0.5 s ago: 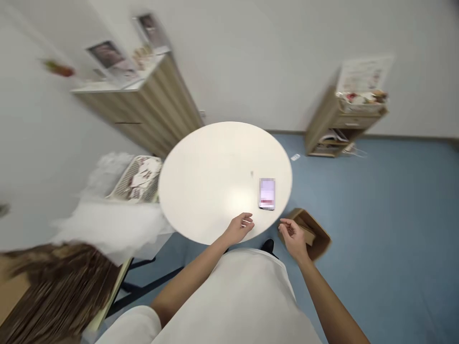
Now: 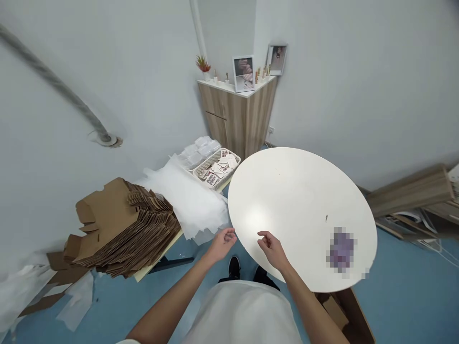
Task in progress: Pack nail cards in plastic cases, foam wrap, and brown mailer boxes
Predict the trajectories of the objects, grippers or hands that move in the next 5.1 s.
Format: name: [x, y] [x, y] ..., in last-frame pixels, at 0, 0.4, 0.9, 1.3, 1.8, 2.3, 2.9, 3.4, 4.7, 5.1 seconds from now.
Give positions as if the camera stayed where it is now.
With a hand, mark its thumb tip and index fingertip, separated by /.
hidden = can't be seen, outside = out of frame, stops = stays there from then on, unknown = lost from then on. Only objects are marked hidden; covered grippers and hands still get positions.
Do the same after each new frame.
white card of purple nails: hidden hidden hidden [210, 179] [211, 180] [210, 174] [253, 197] [280, 217] [266, 206] [260, 207]
left hand: [237, 237]/[237, 231] [234, 230]/[234, 222] [214, 200]/[212, 195] [209, 184]/[208, 180] [211, 182]/[210, 179] [211, 176]/[212, 176] [250, 200]/[249, 202] [271, 217]/[268, 217] [261, 202]/[262, 205] [258, 200]/[261, 204]
right hand: [261, 240]/[259, 237] [257, 222]/[254, 220] [234, 198]/[232, 198] [218, 188]/[217, 186] [215, 185]/[212, 181] [215, 175]/[213, 171] [258, 203]/[260, 202] [286, 222]/[287, 218] [272, 214]/[274, 209] [265, 220]/[267, 201]

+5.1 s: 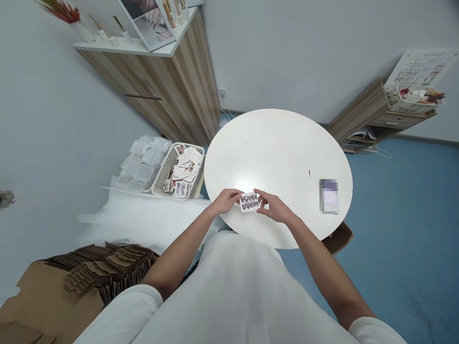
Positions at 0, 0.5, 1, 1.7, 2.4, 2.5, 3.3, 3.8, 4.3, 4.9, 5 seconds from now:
white card of purple nails: [250, 202] [231, 191] [220, 184] [217, 181] stops
left hand: [244, 195]/[248, 196] [226, 201]/[226, 182] [215, 191]/[216, 178] [213, 194]/[217, 187] [213, 193]/[216, 186] [212, 193]/[216, 187] [221, 233]/[223, 224] [188, 254]/[185, 243] [147, 229]/[145, 217] [127, 174]/[125, 175] [130, 174]/[127, 176]
right hand: [259, 212]/[254, 190] [237, 201]/[236, 184] [225, 192]/[225, 180] [221, 196]/[221, 187] [219, 195]/[220, 186] [220, 197]/[221, 188] [244, 228]/[239, 230] [213, 234]/[210, 233] [168, 217]/[167, 212] [137, 182]/[133, 170] [139, 184]/[133, 172]

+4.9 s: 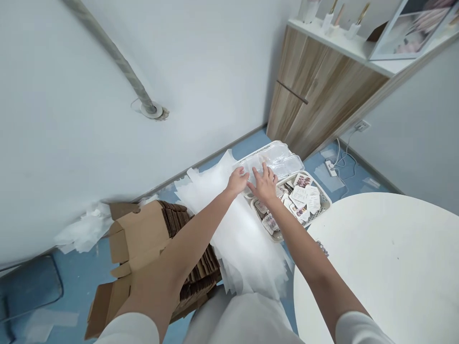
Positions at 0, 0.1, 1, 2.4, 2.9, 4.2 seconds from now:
clear hinged plastic case: [252, 172] [251, 171] [256, 184] outside outside outside
left hand: [250, 173]/[243, 167] [250, 173]/[243, 168] [254, 194]/[248, 184] outside outside outside
right hand: [249, 184]/[253, 169] [247, 185]/[251, 170] [259, 199]/[261, 187] outside outside outside

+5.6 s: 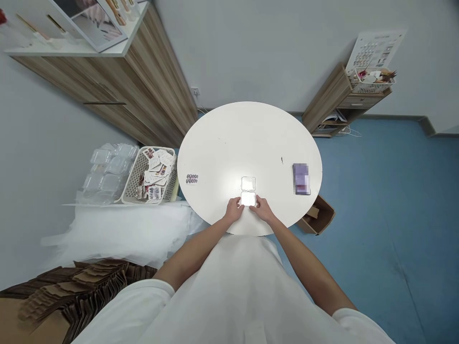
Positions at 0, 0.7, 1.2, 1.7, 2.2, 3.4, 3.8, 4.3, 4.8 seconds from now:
white card of purple nails: [191, 179] [191, 179] [191, 179] [191, 179] [192, 180] [215, 190] [244, 204] [249, 198] [248, 198]
left hand: [244, 206]/[241, 198] [242, 205]/[240, 198] [240, 209]/[237, 201] [188, 191]/[187, 183] [191, 187]/[190, 174] [211, 199]/[212, 183] [239, 212]/[241, 197] [244, 207]/[245, 193] [242, 206]/[245, 192]
right hand: [251, 208]/[253, 203] [252, 212]/[255, 198] [253, 217]/[252, 204] [213, 201]/[212, 191] [198, 185]/[200, 174] [222, 199]/[222, 182] [249, 213]/[250, 198] [254, 207]/[254, 193] [253, 207]/[252, 193]

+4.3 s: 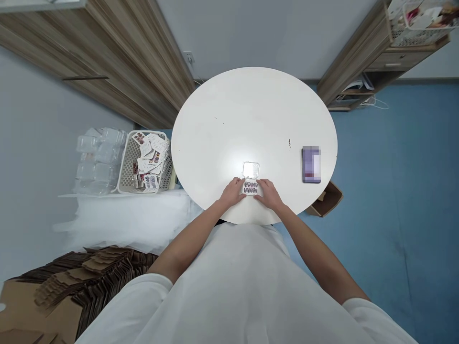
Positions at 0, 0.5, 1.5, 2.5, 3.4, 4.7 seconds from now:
white card of purple nails: [250, 187] [250, 187] [250, 186] [253, 193] [253, 202] [253, 199]
clear hinged plastic case: [250, 177] [250, 177] [250, 179] [254, 185] [255, 193] [253, 198]
left hand: [245, 196]/[246, 181] [243, 195]/[246, 180] [244, 195]/[244, 177] [243, 194]/[244, 185] [242, 203]/[243, 191] [237, 193]/[242, 190]
right hand: [255, 196]/[256, 182] [254, 196]/[254, 182] [255, 195]/[256, 179] [264, 199]/[265, 185] [268, 188]/[262, 183] [266, 194]/[262, 189]

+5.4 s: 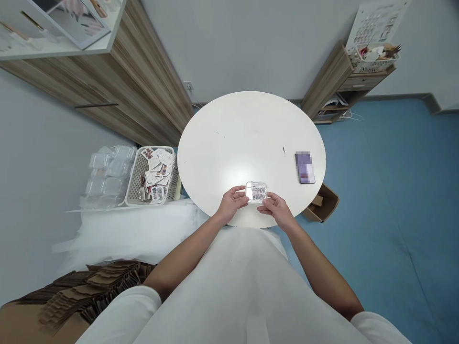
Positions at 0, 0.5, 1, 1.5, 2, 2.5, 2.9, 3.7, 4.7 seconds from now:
white card of purple nails: [257, 193] [259, 193] [263, 192] [232, 190] [192, 180] [190, 175] stops
clear hinged plastic case: [257, 192] [259, 192] [263, 191] [232, 189] [192, 179] [190, 174] stops
left hand: [248, 198]/[245, 188] [254, 200]/[253, 202] [257, 203]/[252, 188] [228, 200]/[223, 191] [190, 187]/[185, 181] [189, 183]/[186, 176] [190, 183]/[186, 175] [190, 194]/[185, 186] [154, 236]/[158, 232]
right hand: [263, 200]/[262, 194] [265, 199]/[265, 194] [272, 198]/[274, 184] [238, 194]/[238, 178] [197, 186]/[200, 173] [194, 181]/[197, 169] [195, 181]/[199, 169] [209, 197]/[211, 186] [156, 232]/[161, 216]

